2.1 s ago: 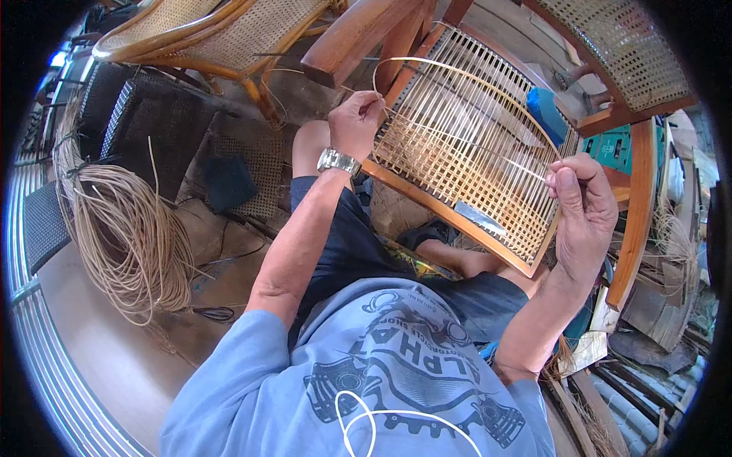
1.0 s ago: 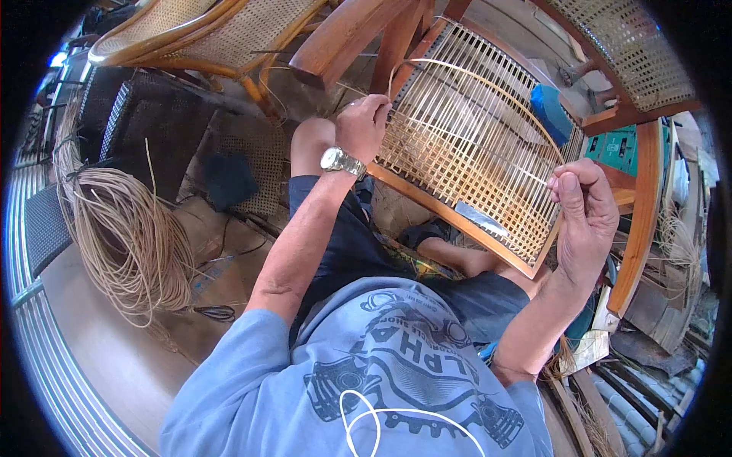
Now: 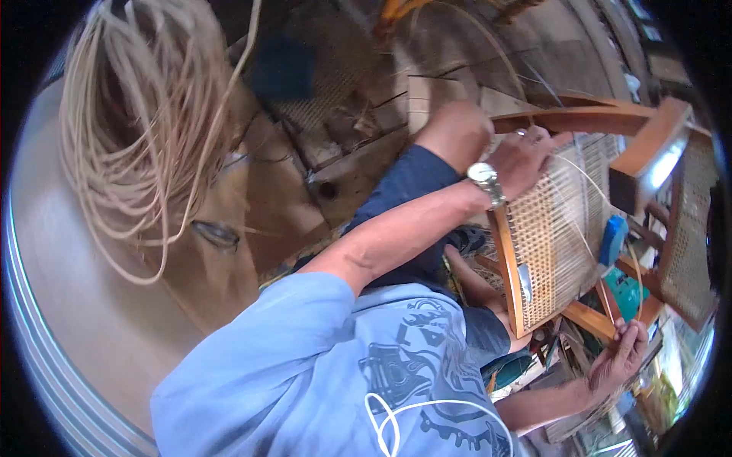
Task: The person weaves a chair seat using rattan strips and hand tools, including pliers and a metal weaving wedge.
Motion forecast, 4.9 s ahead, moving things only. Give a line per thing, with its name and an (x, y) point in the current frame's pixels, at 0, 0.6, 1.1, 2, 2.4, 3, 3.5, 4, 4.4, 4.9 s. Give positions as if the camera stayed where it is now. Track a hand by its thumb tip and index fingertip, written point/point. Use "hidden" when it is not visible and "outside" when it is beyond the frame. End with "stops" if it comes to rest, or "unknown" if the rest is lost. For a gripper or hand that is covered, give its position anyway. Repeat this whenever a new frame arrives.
thin rattan strip: (595, 185) (593, 244) (588, 245) (579, 235) (566, 241) (563, 238) (563, 237) (566, 238) (551, 237) (563, 240)
left hand: (550, 161)/(546, 151) (520, 144)/(516, 149) (510, 151)/(514, 151) (496, 141)/(493, 137) (519, 152)/(522, 141) (513, 150)/(518, 145) (506, 144)/(512, 143) (523, 151)/(526, 140) (521, 154)/(526, 141) (513, 145)/(517, 140)
right hand: (634, 333)/(633, 324) (617, 334)/(617, 328) (615, 330)/(616, 326) (608, 302)/(607, 300) (597, 306)/(596, 305) (590, 311)/(589, 309) stops

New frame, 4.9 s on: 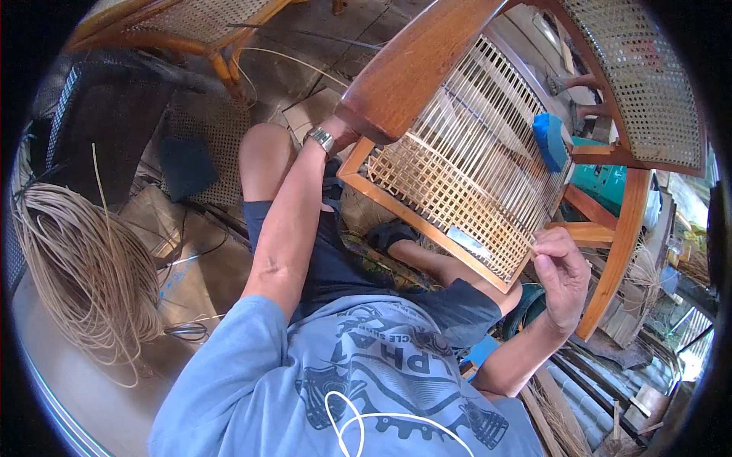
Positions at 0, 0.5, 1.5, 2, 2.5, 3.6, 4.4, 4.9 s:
thin rattan strip: (467, 185) (486, 163) (488, 162) (449, 98) (590, 90) (486, 103) (574, 61) (496, 217)
left hand: (377, 121)/(384, 112) (376, 117)/(382, 112) (379, 112)/(384, 109) (349, 147)/(342, 143) (355, 139)/(349, 136) (368, 123)/(361, 125) (351, 99)/(362, 102) (390, 131)/(387, 121)
right hand: (540, 252)/(540, 248) (439, 126)/(438, 122) (404, 116)/(402, 116) (470, 87)/(468, 87) unknown

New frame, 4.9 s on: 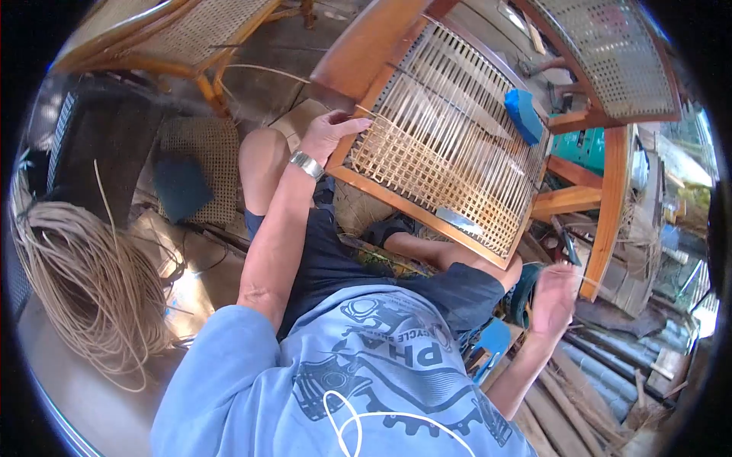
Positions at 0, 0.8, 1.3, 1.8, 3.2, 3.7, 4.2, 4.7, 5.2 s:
thin rattan strip: (480, 192) (414, 238) (461, 183) (469, 186) (445, 172) (476, 203) (515, 241) (489, 252) (418, 285)
left hand: (368, 124)/(364, 116) (368, 116)/(353, 116) (379, 115)/(349, 119) (373, 114)/(348, 121) (368, 105)/(347, 123) (372, 113)/(351, 119) (440, 169)/(448, 147) (464, 264)/(460, 252) (330, 88)/(325, 77)
right hand: (579, 280)/(572, 270) (378, 115)/(375, 126) (525, 226)/(525, 231) (525, 225)/(523, 229) (525, 224)/(525, 229) (546, 272)/(545, 271) (556, 280)/(556, 281) (549, 273)/(550, 276) (506, 218)/(506, 219)

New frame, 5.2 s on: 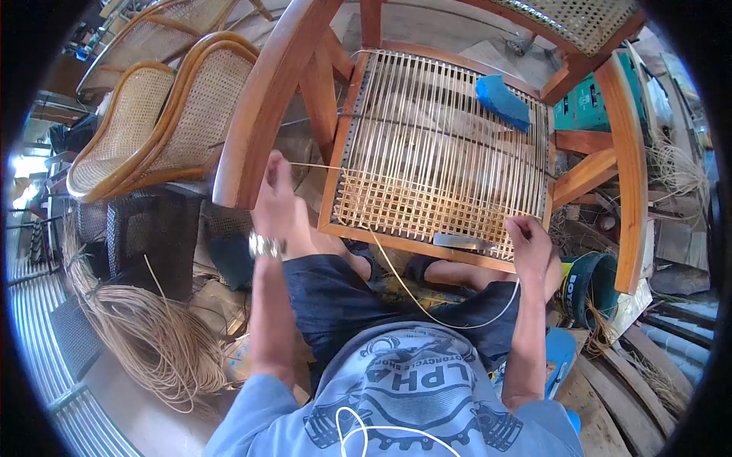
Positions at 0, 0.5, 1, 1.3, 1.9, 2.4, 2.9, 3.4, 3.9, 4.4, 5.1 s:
thin rattan strip: (429, 315) (371, 322) (375, 321) (383, 321) (388, 320) (382, 312) (381, 303) (380, 272) (388, 255) (387, 250) (386, 249)
long thin metal weaving rod: (383, 120) (389, 125) (388, 124) (386, 123) (385, 119) (378, 118) (369, 117) (364, 112) (365, 110) (364, 109) (357, 105)
left hand: (286, 165)/(281, 157) (311, 120)/(317, 118) (276, 98)/(276, 103) (270, 97)/(270, 102) (254, 84)/(258, 86) (285, 75)/(288, 78) (288, 74)/(292, 76) (294, 70)/(298, 71) (294, 73)/(298, 73) (295, 75)/(300, 74) (296, 80)/(303, 78)
right hand: (511, 224)/(513, 225) (427, 190)/(428, 194) (432, 178)/(432, 183) (429, 171)/(429, 177) (436, 169)/(434, 175) (408, 153)/(409, 162) (394, 145)/(396, 153) (376, 120)/(379, 122) (374, 114)/(375, 115) (374, 112)/(376, 114) (366, 105)/(365, 102)

